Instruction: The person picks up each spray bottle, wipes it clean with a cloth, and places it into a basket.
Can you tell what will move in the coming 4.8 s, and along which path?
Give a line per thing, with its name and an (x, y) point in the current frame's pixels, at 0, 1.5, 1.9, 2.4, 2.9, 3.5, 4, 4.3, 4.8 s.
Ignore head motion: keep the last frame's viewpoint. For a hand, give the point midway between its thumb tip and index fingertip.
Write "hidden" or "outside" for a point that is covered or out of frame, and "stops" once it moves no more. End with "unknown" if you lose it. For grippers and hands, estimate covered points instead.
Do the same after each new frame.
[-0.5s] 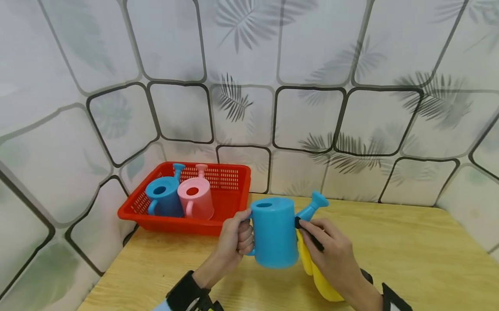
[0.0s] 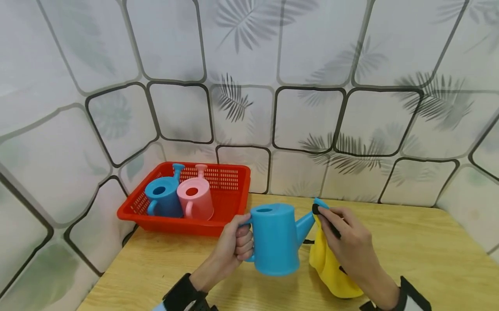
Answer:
blue plastic watering can: (275, 239) (276, 243) (278, 241) (275, 226) stops
yellow cloth with dark backing: (331, 266) (328, 275) (326, 279) (320, 275) (314, 279) (330, 259) (329, 257) (313, 280) (317, 275)
right hand: (318, 216) (308, 232) (307, 239) (308, 240) (292, 251) (281, 264) (285, 261) (294, 254) (309, 241)

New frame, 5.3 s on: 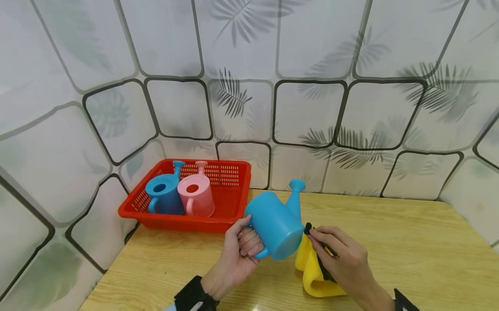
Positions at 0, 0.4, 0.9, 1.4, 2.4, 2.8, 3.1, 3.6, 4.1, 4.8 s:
yellow cloth with dark backing: (317, 271) (316, 271) (312, 276) (327, 262) (309, 276) (313, 270) (313, 270) (309, 277) (325, 259) (327, 257)
right hand: (310, 238) (307, 240) (295, 250) (279, 267) (292, 254) (306, 241) (305, 242) (294, 252) (276, 269) (287, 265)

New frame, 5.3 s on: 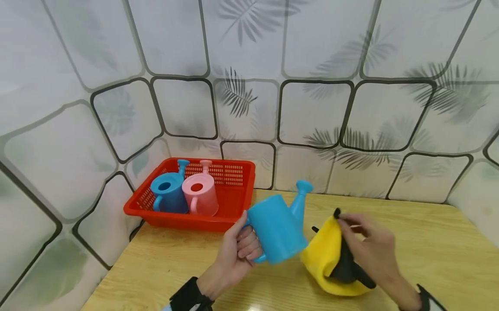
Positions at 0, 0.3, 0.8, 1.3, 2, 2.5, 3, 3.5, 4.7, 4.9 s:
blue plastic watering can: (278, 229) (286, 232) (291, 238) (291, 245) (291, 245) (295, 252) (292, 247) (288, 241) (293, 252) (294, 253)
yellow cloth with dark backing: (331, 259) (339, 260) (355, 263) (356, 233) (358, 239) (364, 289) (364, 289) (362, 252) (363, 287) (363, 288)
left hand: (243, 225) (261, 241) (266, 247) (271, 250) (270, 256) (272, 258) (269, 255) (265, 251) (266, 261) (267, 261)

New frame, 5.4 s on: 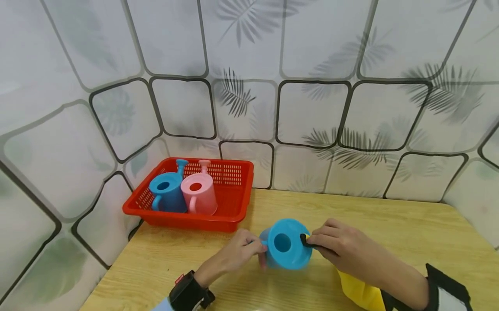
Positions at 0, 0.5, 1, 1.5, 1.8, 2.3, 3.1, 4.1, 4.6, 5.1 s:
blue plastic watering can: (288, 244) (286, 239) (285, 240) (292, 253) (292, 254) (291, 248) (298, 261) (290, 249) (290, 251) (297, 264)
yellow cloth with dark backing: (361, 290) (358, 299) (358, 297) (359, 291) (357, 290) (390, 245) (350, 268) (326, 239) (327, 238) (309, 253)
left hand: (264, 254) (261, 250) (262, 253) (270, 263) (271, 267) (270, 274) (275, 283) (272, 280) (272, 282) (277, 291)
right hand: (309, 246) (302, 267) (308, 259) (314, 245) (315, 236) (379, 162) (287, 236) (294, 285) (294, 284) (299, 259)

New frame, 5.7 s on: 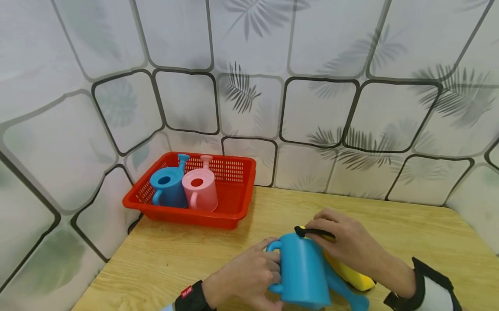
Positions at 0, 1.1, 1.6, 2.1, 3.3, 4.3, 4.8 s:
blue plastic watering can: (302, 270) (295, 259) (292, 254) (293, 253) (300, 267) (294, 257) (291, 255)
yellow cloth with dark backing: (349, 270) (326, 243) (327, 244) (327, 242) (346, 270) (328, 247) (327, 247)
left hand: (279, 296) (274, 287) (270, 283) (271, 280) (279, 289) (270, 281) (266, 279)
right hand: (308, 235) (310, 283) (313, 290) (312, 286) (322, 238) (320, 269) (323, 283)

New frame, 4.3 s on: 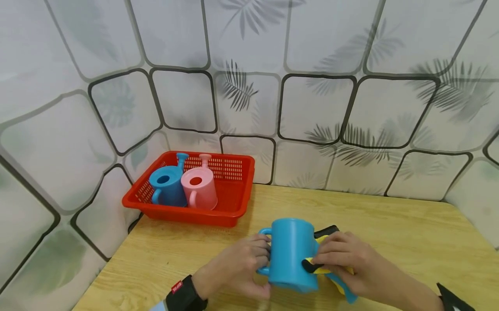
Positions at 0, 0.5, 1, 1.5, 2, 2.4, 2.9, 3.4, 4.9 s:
blue plastic watering can: (292, 254) (290, 252) (291, 255) (296, 262) (293, 261) (289, 258) (281, 253) (280, 255) (286, 260)
yellow cloth with dark backing: (325, 244) (324, 243) (325, 241) (345, 266) (343, 264) (340, 264) (332, 256) (332, 258) (335, 259)
left hand: (269, 278) (264, 276) (265, 277) (268, 284) (266, 282) (263, 279) (256, 275) (256, 278) (262, 281)
right hand: (317, 266) (320, 279) (321, 267) (328, 239) (330, 238) (329, 253) (344, 280) (343, 285) (341, 291)

